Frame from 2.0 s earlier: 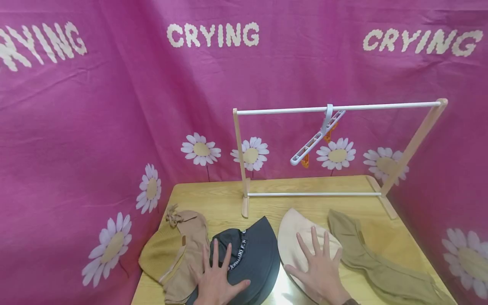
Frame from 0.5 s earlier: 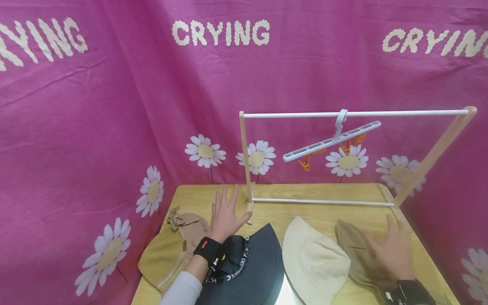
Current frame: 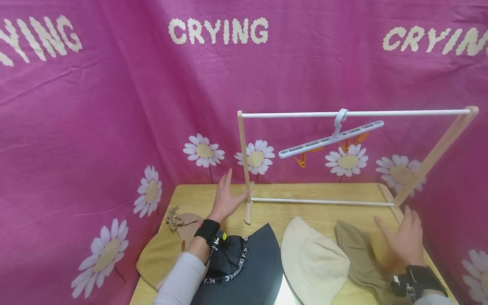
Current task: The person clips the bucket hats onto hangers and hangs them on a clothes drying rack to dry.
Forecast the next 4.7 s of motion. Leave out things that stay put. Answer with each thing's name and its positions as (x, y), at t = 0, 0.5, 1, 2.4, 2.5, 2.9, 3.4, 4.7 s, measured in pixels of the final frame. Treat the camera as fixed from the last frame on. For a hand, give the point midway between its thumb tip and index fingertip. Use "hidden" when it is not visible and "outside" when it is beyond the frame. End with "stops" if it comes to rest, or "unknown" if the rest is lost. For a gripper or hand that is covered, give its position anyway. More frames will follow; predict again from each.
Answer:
wooden drying rack with white rods: (355, 114) (355, 114) (355, 114) (353, 116) (352, 116) (341, 115) (323, 115) (302, 117)
left hand: (244, 178) (248, 166) (244, 154) (249, 154) (247, 154) (240, 157) (229, 154) (213, 155)
right hand: (389, 210) (398, 189) (418, 173) (427, 159) (426, 159) (416, 157) (399, 155) (379, 157)

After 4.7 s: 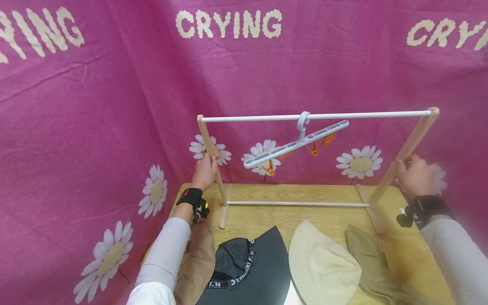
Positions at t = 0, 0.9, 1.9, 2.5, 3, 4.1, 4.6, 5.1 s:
wooden drying rack with white rods: (316, 117) (306, 118) stops
white hanger with orange clips: (300, 143) (300, 143) (300, 143) (300, 143) (300, 143) (284, 151) stops
tan and mustard bucket hat with bow: (194, 258) (194, 258) (194, 258) (194, 258) (194, 258) (194, 258) (173, 259) (177, 257)
left hand: (220, 155) (212, 156) (189, 183) (173, 217) (170, 243) (179, 236) (184, 229) (186, 229)
right hand: (397, 161) (390, 163) (361, 159) (296, 173) (273, 174) (260, 175) (260, 174) (264, 175)

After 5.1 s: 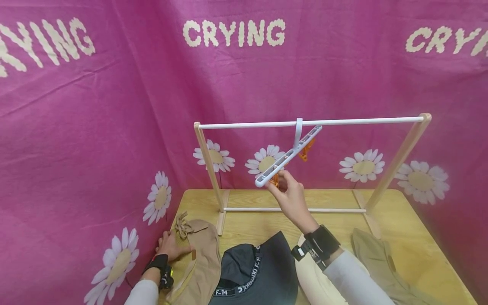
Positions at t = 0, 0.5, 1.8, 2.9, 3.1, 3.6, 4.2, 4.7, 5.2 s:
white hanger with orange clips: (294, 152) (295, 153) (295, 151) (295, 151) (295, 151) (294, 152) (291, 151) (286, 151) (277, 153)
tan and mustard bucket hat with bow: (194, 258) (196, 260) (195, 259) (193, 256) (194, 251) (197, 244) (206, 232) (221, 227) (228, 226)
left hand: (190, 235) (189, 231) (191, 223) (190, 213) (191, 212) (192, 210) (204, 205) (219, 199) (226, 196)

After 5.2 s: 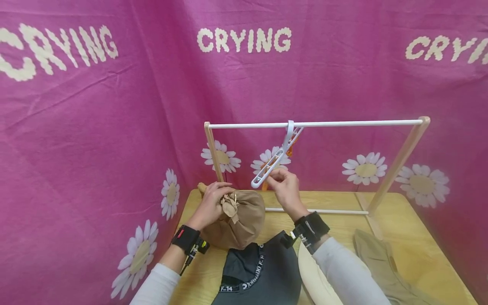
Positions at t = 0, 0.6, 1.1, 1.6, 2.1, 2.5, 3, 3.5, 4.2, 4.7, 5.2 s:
white hanger with orange clips: (282, 152) (274, 152) (273, 151) (271, 152) stops
tan and mustard bucket hat with bow: (236, 219) (242, 216) (243, 216) (246, 217) (245, 215) (244, 217) (243, 217) (248, 218) (252, 220) stops
left hand: (233, 193) (243, 192) (244, 193) (247, 191) (246, 188) (243, 187) (241, 192) (239, 203) (264, 203) (281, 182) (271, 169)
right hand: (267, 176) (262, 176) (260, 176) (261, 178) (257, 179) (249, 180) (251, 182) (266, 185) (293, 206) (298, 228) (291, 232)

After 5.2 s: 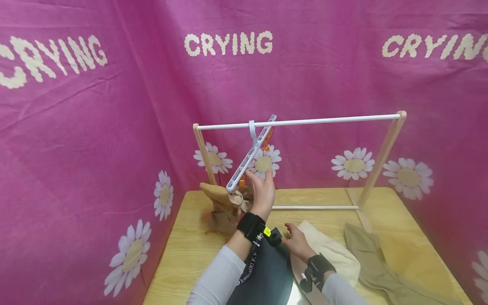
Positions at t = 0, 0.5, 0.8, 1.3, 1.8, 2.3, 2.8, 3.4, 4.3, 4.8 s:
black bucket hat with lettered band: (262, 269) (262, 269) (262, 269) (262, 269) (253, 268) (253, 266) (257, 265) (265, 260) (258, 248) (254, 239)
left hand: (259, 166) (253, 161) (258, 156) (263, 159) (266, 164) (265, 163) (262, 160) (259, 161) stops
right hand: (282, 228) (280, 230) (280, 231) (278, 232) (273, 235) (273, 234) (282, 226) (284, 217) (274, 199) (271, 188)

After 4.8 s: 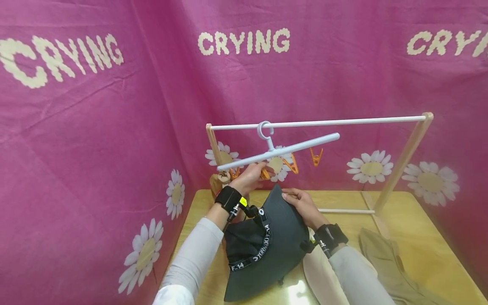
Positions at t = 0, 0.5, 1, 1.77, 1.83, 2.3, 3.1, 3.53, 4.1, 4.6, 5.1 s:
white hanger with orange clips: (273, 153) (273, 153) (273, 154) (272, 154) (272, 154) (272, 153) (270, 146) stops
black bucket hat with lettered band: (267, 243) (261, 236) (261, 236) (260, 234) (260, 233) (260, 230) (277, 228) stops
left hand: (272, 164) (272, 166) (272, 165) (274, 167) (274, 167) (272, 164) (266, 161) (271, 163) (282, 151) (288, 138) (293, 139)
right hand: (284, 190) (278, 182) (276, 179) (274, 178) (274, 177) (277, 180) (288, 196) (307, 206) (325, 218) (329, 227) (327, 235)

